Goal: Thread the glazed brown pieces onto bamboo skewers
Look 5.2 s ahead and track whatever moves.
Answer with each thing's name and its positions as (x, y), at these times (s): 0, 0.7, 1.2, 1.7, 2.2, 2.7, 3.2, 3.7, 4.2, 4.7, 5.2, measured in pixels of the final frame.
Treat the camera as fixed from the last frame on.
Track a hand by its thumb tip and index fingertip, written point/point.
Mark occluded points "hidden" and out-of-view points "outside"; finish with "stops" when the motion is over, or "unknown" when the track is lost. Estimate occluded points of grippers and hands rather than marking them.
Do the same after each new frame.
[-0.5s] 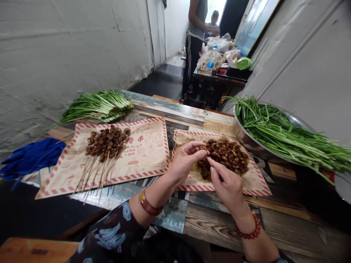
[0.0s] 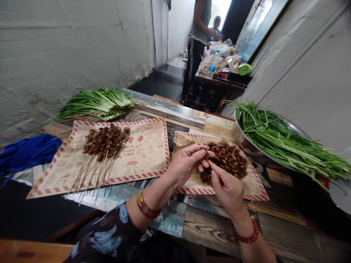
bamboo skewer: (208, 161) (211, 164) (211, 163) (210, 162) (227, 160) (223, 160) (220, 160) (216, 161) stops
glazed brown piece: (207, 154) (210, 158) (209, 157) (209, 154) (222, 159) (219, 159) (215, 158) (212, 157) stops
glazed brown piece: hidden hidden hidden hidden hidden hidden (205, 149) (205, 149) (200, 143) (202, 145) (204, 149)
left hand: (207, 152)/(210, 149) (212, 156)/(213, 154) (211, 153)/(212, 150) (211, 153)/(212, 149) (207, 160)/(208, 159) (205, 165)/(208, 164) (207, 152)/(205, 148) (207, 151)/(207, 144) (201, 146)/(201, 139) (203, 148)/(203, 141) (206, 151)/(207, 145)
right hand: (214, 173)/(206, 164) (213, 170)/(207, 165) (214, 167)/(210, 167) (214, 167)/(209, 168) (230, 163)/(225, 162) (228, 163)/(222, 162) (225, 165)/(219, 163) (221, 168)/(214, 161) (223, 171)/(216, 163) stops

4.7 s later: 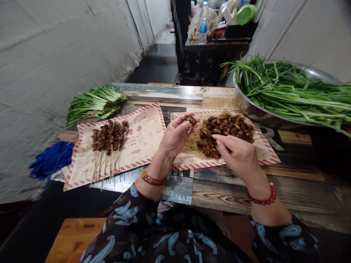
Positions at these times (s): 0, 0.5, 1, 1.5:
glazed brown piece: (191, 121) (195, 125) stops
left hand: (192, 123)/(193, 116) (196, 126)/(199, 119) (194, 123)/(195, 121) (195, 125)/(197, 123)

